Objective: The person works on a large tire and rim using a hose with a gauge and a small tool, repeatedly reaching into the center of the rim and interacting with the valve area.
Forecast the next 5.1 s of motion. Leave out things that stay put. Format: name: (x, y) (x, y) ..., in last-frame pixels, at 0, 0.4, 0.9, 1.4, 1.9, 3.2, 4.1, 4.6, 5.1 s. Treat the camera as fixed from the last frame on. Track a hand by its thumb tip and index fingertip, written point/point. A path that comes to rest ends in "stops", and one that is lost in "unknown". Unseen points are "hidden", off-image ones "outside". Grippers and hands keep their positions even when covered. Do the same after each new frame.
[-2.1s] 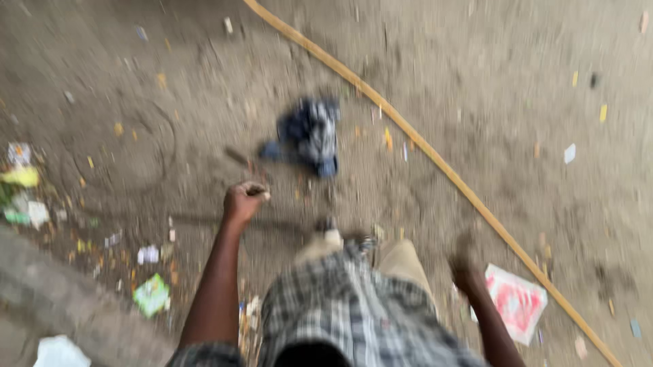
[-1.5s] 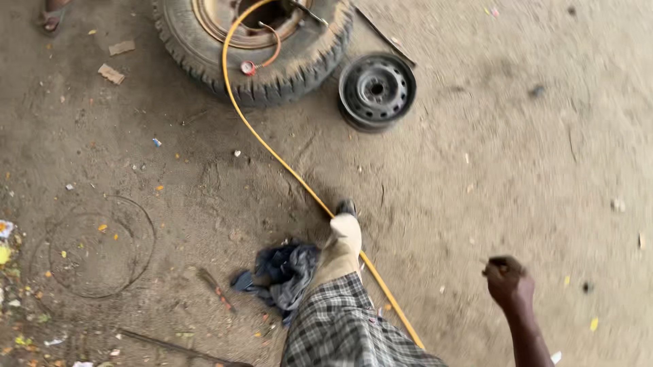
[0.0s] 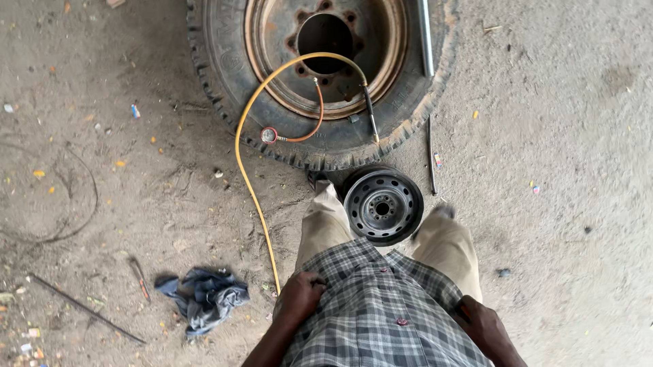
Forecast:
small orange-handled valve tool: hidden hidden (442, 143) (354, 115) (350, 117) (343, 120) stops
left hand: (325, 287)/(324, 283) (348, 273)/(348, 271) (351, 200)/(351, 205) (339, 127)/(340, 130) (347, 133)/(345, 129) (347, 130)/(346, 130) (349, 123)/(351, 122) (351, 121)/(350, 117) (354, 123)/(349, 121)
right hand: (454, 314)/(463, 309) (498, 270)/(498, 269) (440, 146)/(433, 144) (353, 120)/(350, 113) (348, 123)/(347, 114) (342, 125)/(339, 118) (342, 123)/(340, 118) (342, 122)/(345, 120) (345, 123)/(346, 120)

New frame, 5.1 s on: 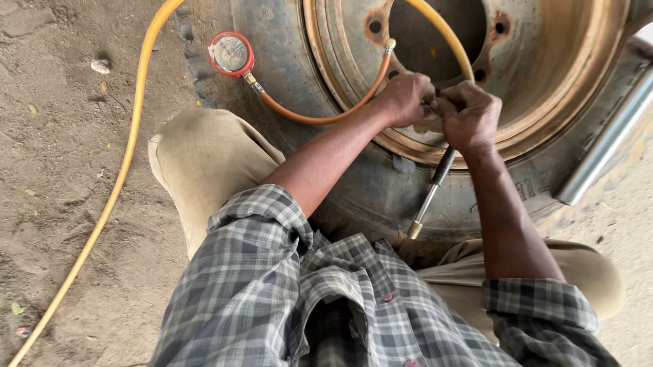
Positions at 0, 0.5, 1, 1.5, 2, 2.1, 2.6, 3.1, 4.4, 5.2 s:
small orange-handled valve tool: (437, 100) (441, 98) (438, 99) (438, 104) (439, 98) (437, 106) (430, 114) (431, 110) (436, 108) (437, 103)
left hand: (432, 114)/(425, 104) (430, 106)/(426, 102) (431, 106)/(433, 99) (418, 116)/(418, 110) (420, 117)/(418, 109) (422, 118)/(419, 108) (426, 118)/(424, 107) stops
right hand: (438, 102)/(445, 98) (439, 96)/(447, 102) (439, 95)/(443, 91) (430, 107)/(438, 103) (433, 102)/(444, 108) (434, 112)/(441, 112) (437, 117)/(438, 115) (430, 117)/(428, 113) (431, 106)/(436, 102) (432, 107)/(442, 102)

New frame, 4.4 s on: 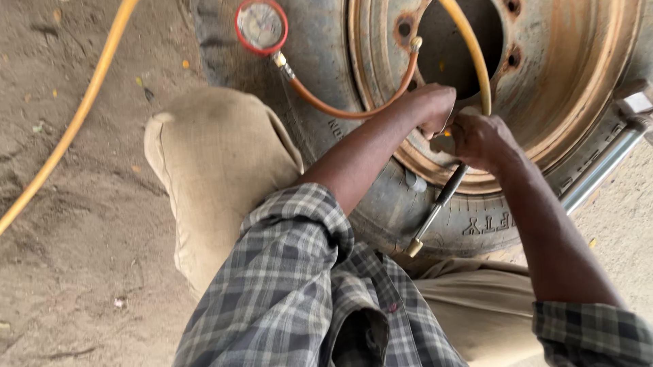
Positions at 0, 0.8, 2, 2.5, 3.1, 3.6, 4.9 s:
right hand: (444, 131)/(446, 127) (442, 131)/(449, 129) (434, 139)/(438, 137) (445, 140)/(436, 119) (450, 137)/(443, 129) (442, 138)/(439, 125) (442, 136)/(434, 119)

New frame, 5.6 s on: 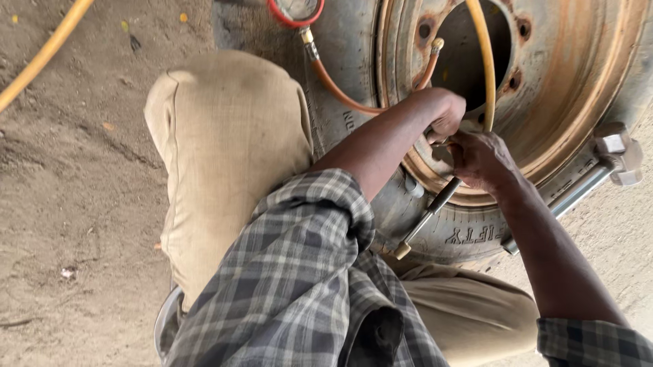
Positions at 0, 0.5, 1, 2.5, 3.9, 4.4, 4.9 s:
small orange-handled valve tool: (449, 145) (466, 145) (450, 143) (461, 154) hidden hidden hidden
right hand: (450, 149)/(440, 144) (451, 148)/(467, 133) (448, 152)/(448, 143) (456, 154)/(460, 148) (542, 229)/(538, 217) (513, 205)/(511, 195) (432, 173)/(434, 176)

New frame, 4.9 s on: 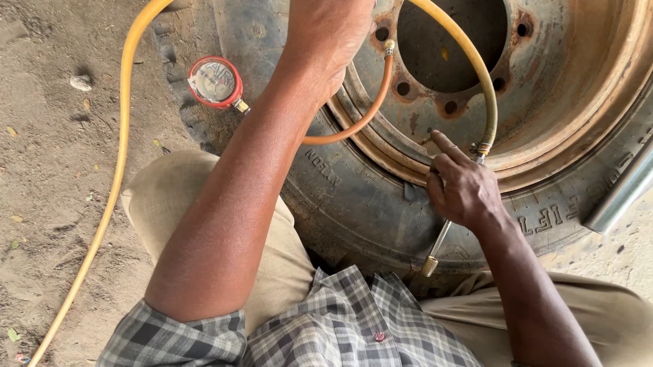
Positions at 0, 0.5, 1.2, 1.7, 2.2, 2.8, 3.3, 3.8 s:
small orange-handled valve tool: hidden hidden hidden hidden (470, 45) (458, 137) (442, 135) (441, 134)
left hand: outside/(371, 12) outside/(369, 15) (405, 8)/(397, 26) (410, 22)/(405, 34) (442, 70)/(426, 85) (410, 96)/(426, 90) (415, 125)/(417, 113) (418, 116)/(421, 110)
right hand: (436, 173)/(442, 174) (432, 176)/(441, 175) (430, 178)/(439, 174) (434, 177)/(445, 173) (455, 153)/(461, 135) (463, 140)/(456, 126) (450, 140)/(445, 129) (451, 137)/(444, 127)

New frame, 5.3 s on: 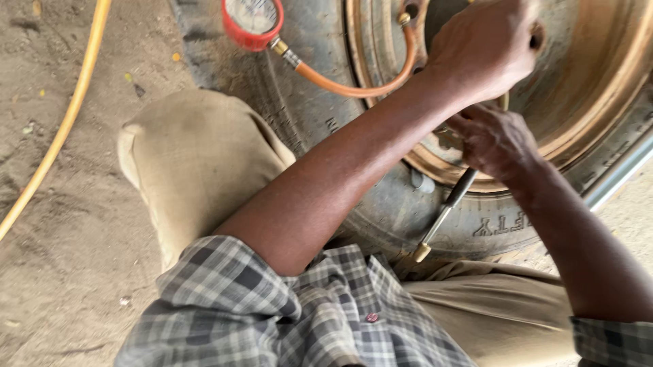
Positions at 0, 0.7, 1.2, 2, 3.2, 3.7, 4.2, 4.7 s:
small orange-handled valve tool: hidden (439, 131) hidden hidden (472, 124) (481, 131) (476, 128) (451, 128)
left hand: (518, 41)/(515, 33) (502, 57)/(504, 44) (497, 68)/(494, 65) (505, 62)/(506, 44) (439, 109)/(429, 114) (432, 127)/(438, 130) (439, 130)/(442, 125) (430, 120)/(434, 125)
right hand: (456, 141)/(432, 121) (455, 138)/(455, 122) (454, 147)/(455, 141) (456, 115)/(457, 121) (466, 128)/(475, 100) (475, 120)/(486, 121) (462, 117)/(479, 137) (471, 123)/(470, 132)

